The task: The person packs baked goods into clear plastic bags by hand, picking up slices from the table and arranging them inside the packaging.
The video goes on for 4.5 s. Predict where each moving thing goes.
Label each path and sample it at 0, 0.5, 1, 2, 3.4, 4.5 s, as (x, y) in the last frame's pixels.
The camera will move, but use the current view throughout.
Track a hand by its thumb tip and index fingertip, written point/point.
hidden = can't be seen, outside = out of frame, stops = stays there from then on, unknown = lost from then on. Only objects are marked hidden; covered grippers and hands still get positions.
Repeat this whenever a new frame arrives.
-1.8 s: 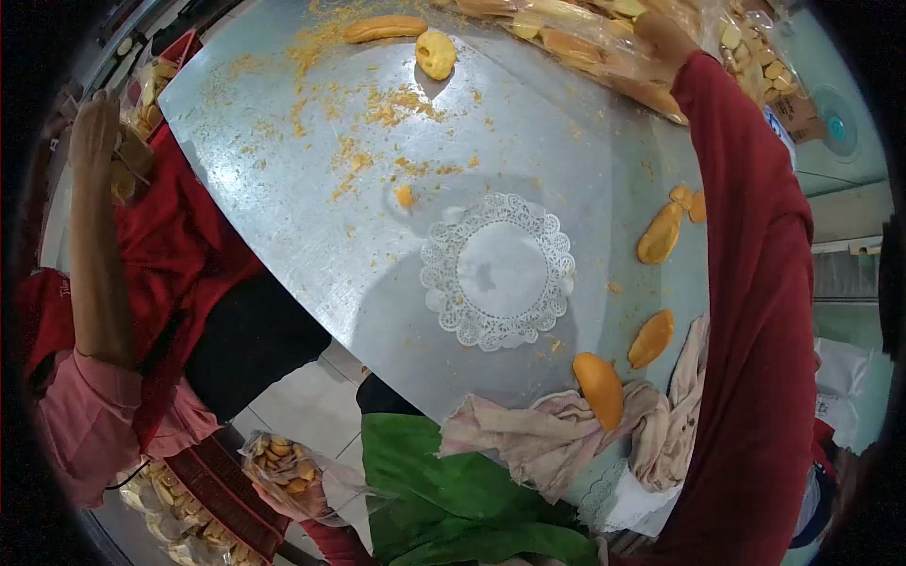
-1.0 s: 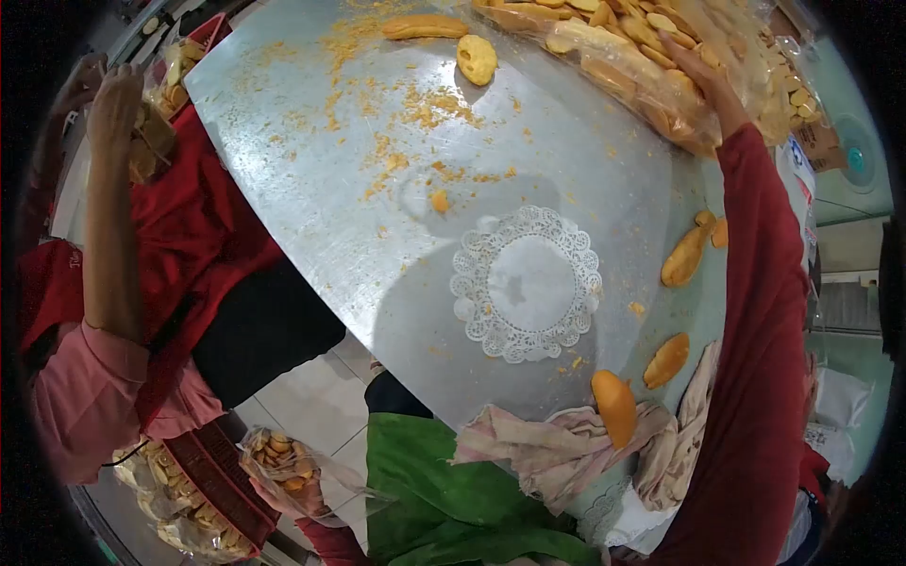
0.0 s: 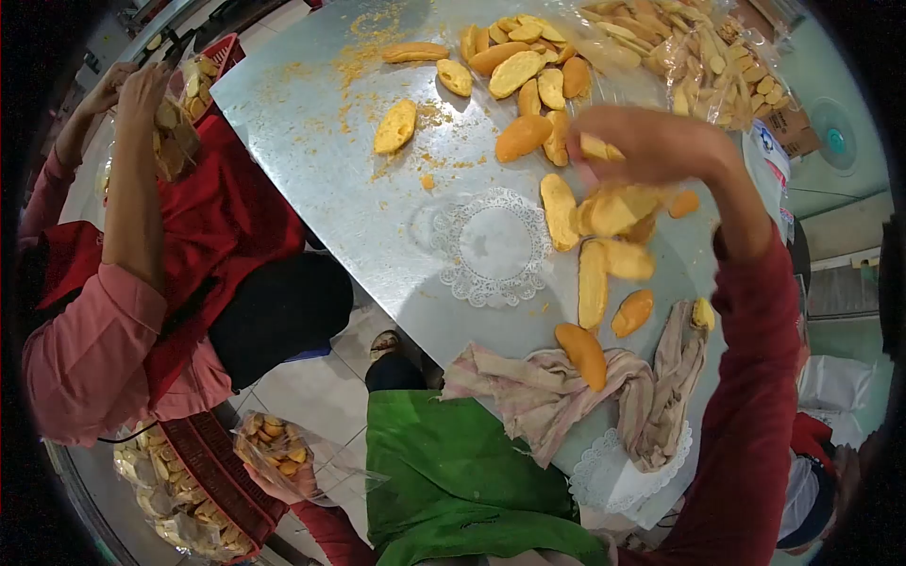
small clear plastic bag of bread slices: (286, 453) (288, 453) (284, 455) (298, 450) (332, 461) (349, 424)
pile of bread slices: (602, 212) (593, 266) (593, 266) (592, 277) stops
golden bread slice: hidden hidden hidden hidden (634, 340) (522, 432)
left hand: (248, 469)/(253, 432) (246, 467)/(252, 436) (245, 474)/(250, 437) (253, 470)/(266, 429) (282, 465)/(299, 434) (273, 446)/(300, 404)
right hand: (595, 182)/(573, 156) (580, 235)/(572, 207) (593, 132)/(617, 132) (576, 386)/(590, 344) (576, 559)/(576, 553) (534, 544)/(525, 552)

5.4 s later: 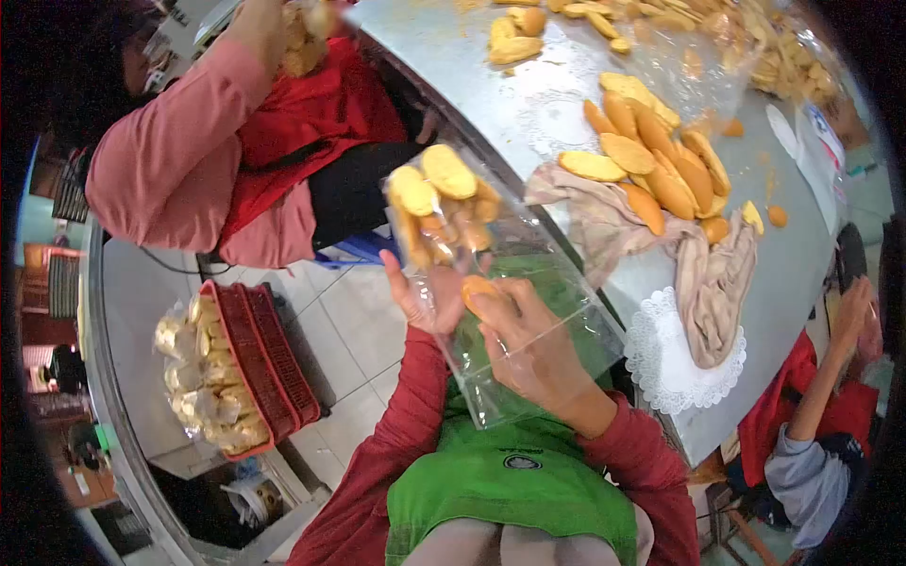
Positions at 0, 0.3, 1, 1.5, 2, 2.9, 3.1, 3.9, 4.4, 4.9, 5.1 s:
small clear plastic bag of bread slices: (481, 269) (488, 283) (433, 275) (430, 272) (428, 274) (417, 274) (411, 283) (405, 284) (445, 298) (440, 297) (436, 297)
golden bread slice: (484, 294) (466, 283) (420, 284) (414, 285) (413, 285) (401, 281) (400, 285) (391, 289) (427, 293) (422, 295) (416, 298)
long bread slice with browned spots: (706, 160) (706, 160) (706, 160) (732, 165) (762, 227) (691, 440) (696, 441) (638, 424) (687, 449) (632, 445) (626, 405)
left hand: (375, 257)/(426, 216) (393, 261)/(440, 215) (339, 274)/(370, 222) (337, 275)/(365, 227) (345, 271)/(365, 228) (343, 287)/(371, 252) (337, 294)/(363, 257) (324, 296)/(351, 263) (346, 295)/(372, 250) stops
right hand: (488, 330)/(472, 294) (479, 332)/(480, 285) (729, 182)/(736, 174) (747, 196)/(760, 191) (777, 261)/(755, 235) (663, 434)/(687, 450) (672, 434)/(693, 451) (641, 443)/(649, 409) (668, 442)/(694, 454) (620, 457)/(645, 432) (633, 424)/(625, 386)

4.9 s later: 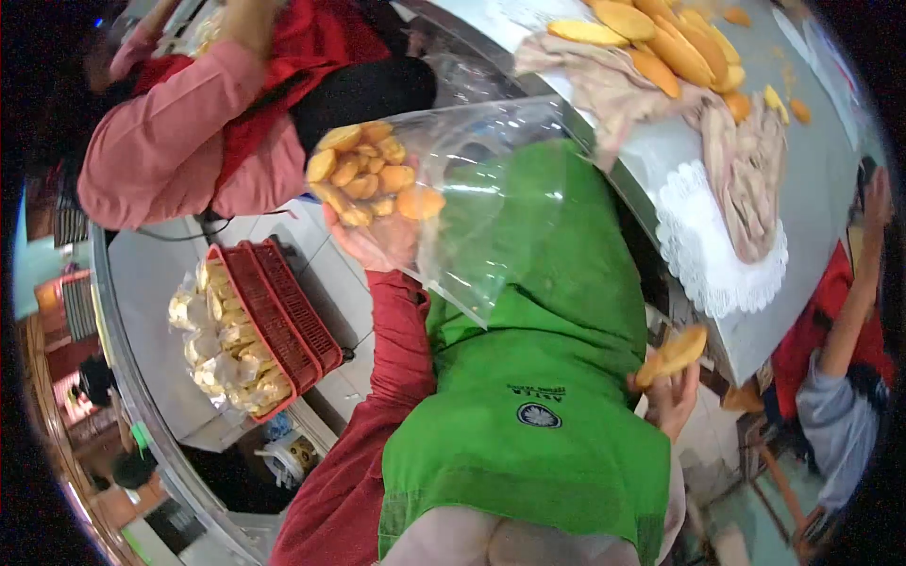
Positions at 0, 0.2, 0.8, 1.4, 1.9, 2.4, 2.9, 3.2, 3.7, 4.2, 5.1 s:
small clear plastic bag of bread slices: (432, 191) (428, 193) (448, 188) (454, 213) (470, 206) (481, 208) (483, 205) (483, 205) (482, 203) (433, 198) (447, 193)
golden bread slice: (419, 202) (418, 206) (432, 199) (433, 213) (447, 212) (459, 205) (460, 201) (457, 200) (440, 196) (425, 192) (438, 186)
long bread slice with browned spots: (671, 355) (662, 300) (689, 370) (609, 270) (522, 231) (451, 234) (443, 236) (452, 237) (465, 213) (557, 233) (694, 191)
left hand: (324, 205)/(353, 156) (326, 206)/(357, 159) (334, 196)/(361, 149) (322, 206)/(368, 150) (341, 191)/(394, 142) (360, 182)/(418, 137) (362, 182)/(419, 134) (361, 182)/(414, 136) (350, 184)/(398, 135) (311, 199)/(339, 149) (320, 189)/(356, 138)
right hand: (659, 371)/(683, 342) (673, 325)/(659, 280) (675, 379)/(725, 363) (604, 297)/(625, 240) (549, 271)/(529, 213) (486, 257)/(462, 227) (472, 262)/(457, 226) (489, 268)/(457, 223) (500, 218)/(490, 189) (602, 264)/(590, 223) (613, 17)/(608, 6)

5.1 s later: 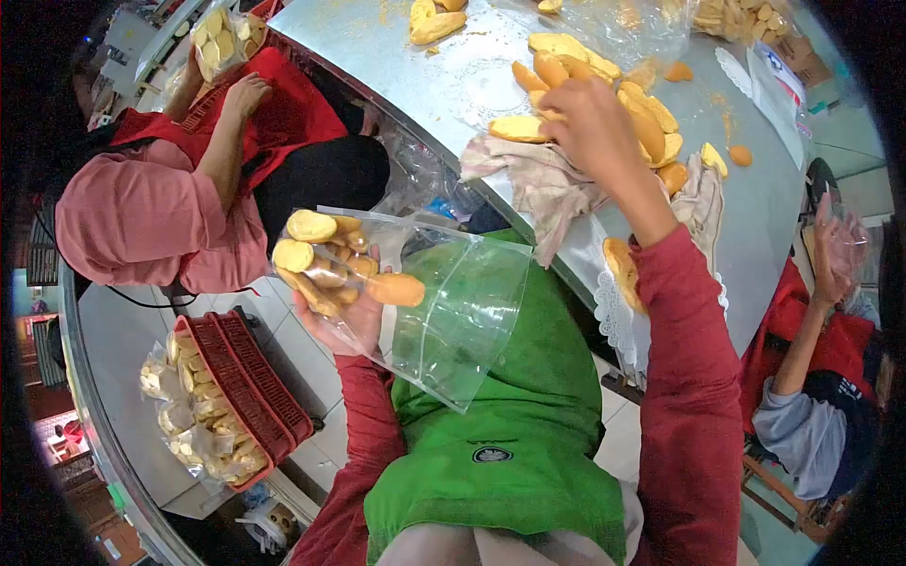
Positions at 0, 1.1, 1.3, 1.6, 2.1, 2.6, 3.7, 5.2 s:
small clear plastic bag of bread slices: (403, 294) (406, 284) (414, 288) (421, 293) (387, 289) (398, 287) (397, 268) (399, 286)
golden bread slice: (395, 289) (401, 281) (409, 288) (412, 299) (376, 290) (386, 290) (389, 267) (362, 305)
golden bread slice: (549, 106) (465, 314) (425, 265) (411, 257) (377, 258) (389, 259) (393, 232) (387, 251)
golden bread slice: hidden hidden hidden hidden (641, 126) (639, 114) (481, 307) (380, 284)
left hand: (291, 297)/(319, 243) (298, 281)/(333, 229) (303, 282)/(337, 231) (311, 287)/(346, 240) (283, 298)/(305, 253) (289, 295)/(311, 248) (290, 271)/(319, 224) (291, 279)/(313, 237)
right hand: (553, 114)/(549, 103) (502, 313)/(474, 282) (459, 303)/(431, 269) (444, 306)/(418, 273) (601, 253)/(577, 241) (649, 123)/(648, 97) (503, 309)/(495, 282) (597, 142)/(594, 125)

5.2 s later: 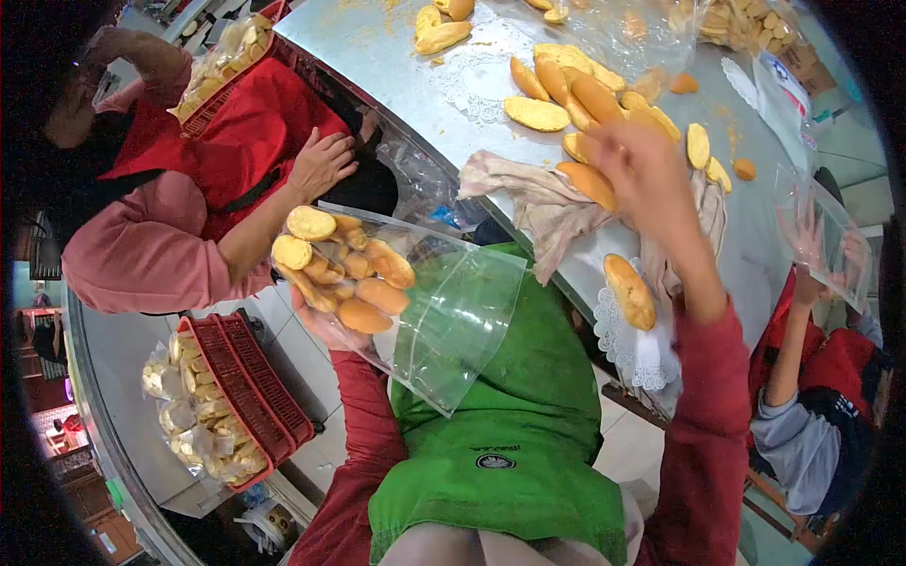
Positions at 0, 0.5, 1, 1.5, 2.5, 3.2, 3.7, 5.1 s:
small clear plastic bag of bread slices: (401, 297) (412, 298) (411, 301) (399, 284) (418, 296) (446, 300) (429, 284) (408, 280)
golden bread slice: (364, 316) (371, 321) (373, 321) (367, 305) hidden hidden (402, 296) (385, 300)
golden bread slice: (389, 263) (400, 268) (402, 270) (389, 251) (418, 269) (456, 275) (430, 246) (405, 248)
golden bread slice: (382, 296) (391, 301) (392, 302) (383, 287) (394, 299) (430, 291) (420, 276) (392, 281)
golden bread slice: (596, 99) (615, 93) (625, 65) (580, 254) (358, 337) (390, 324) (377, 308) (365, 316)
golden bread slice: (562, 58) (562, 58) (562, 58) (562, 58) (562, 58) (562, 58) (562, 58) (444, 315)
left hand: (294, 288)/(316, 247) (298, 293)/(319, 251) (296, 294)/(319, 251) (290, 286)/(312, 243) (308, 285)/(340, 239) (357, 275)/(392, 247) (334, 269)/(359, 234) (319, 279)/(344, 240)
right hand: (598, 160)/(595, 143) (633, 83)/(638, 67) (613, 82)/(625, 49) (593, 251)/(585, 225) (398, 364)/(374, 321) (417, 349)/(400, 316) (568, 394)/(529, 378) (474, 326)/(457, 287)

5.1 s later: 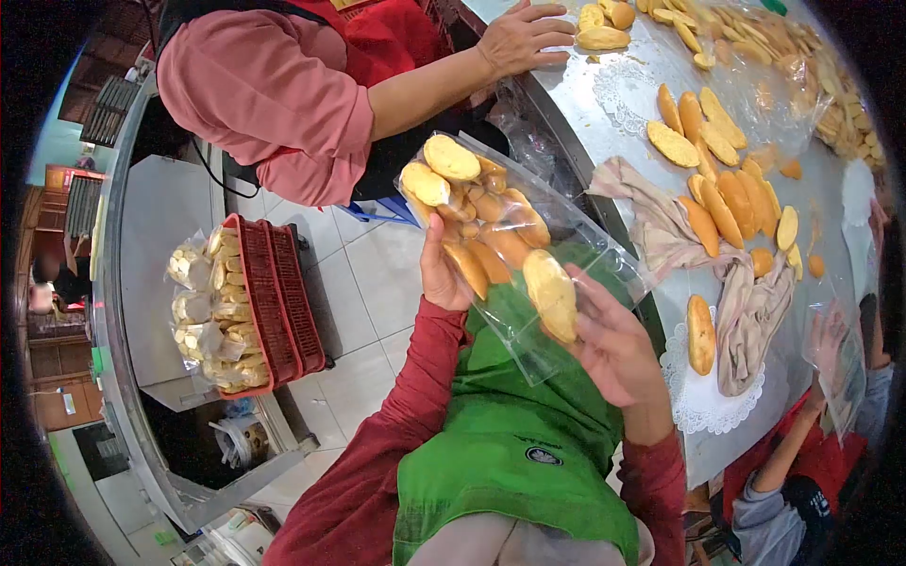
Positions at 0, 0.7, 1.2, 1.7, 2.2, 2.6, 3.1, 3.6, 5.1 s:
small clear plastic bag of bread slices: (517, 249) (515, 253) (515, 252) (519, 253) (528, 271) (524, 277) (524, 279) (496, 265) (525, 263)
golden bread slice: (525, 218) (524, 220) (523, 216) (531, 223) (541, 244) (537, 258) (541, 254) (510, 233) (530, 225)
golden bread slice: (505, 245) (504, 243) (502, 241) hidden hidden hidden (523, 274) (500, 259) hidden
golden bread slice: (466, 269) (463, 272) (463, 269) (471, 279) (479, 291) hidden hidden hidden hidden
golden bread slice: (551, 294) (505, 258) (523, 270) (482, 250) (481, 256) (474, 276) (474, 285) (444, 276) (473, 274)
golden bread slice: (787, 228) (787, 228) (787, 228) (787, 228) (787, 228) (787, 228) (787, 228) (787, 228) (501, 241)
left hand: (431, 216)/(463, 188) (426, 219)/(465, 190) (428, 218)/(466, 189) (428, 221)/(466, 197) (433, 223)/(450, 216) (474, 243)/(438, 220) (474, 250)/(462, 214) (439, 238)/(440, 213) (472, 246)/(439, 215)
right hand: (582, 315)/(568, 272) (513, 271)/(526, 238) (510, 282)/(544, 236) (503, 260)/(502, 231) (505, 280)/(499, 254) (488, 305)/(486, 269) (498, 336)/(499, 284) (794, 192)/(794, 182) (510, 271)/(516, 228)

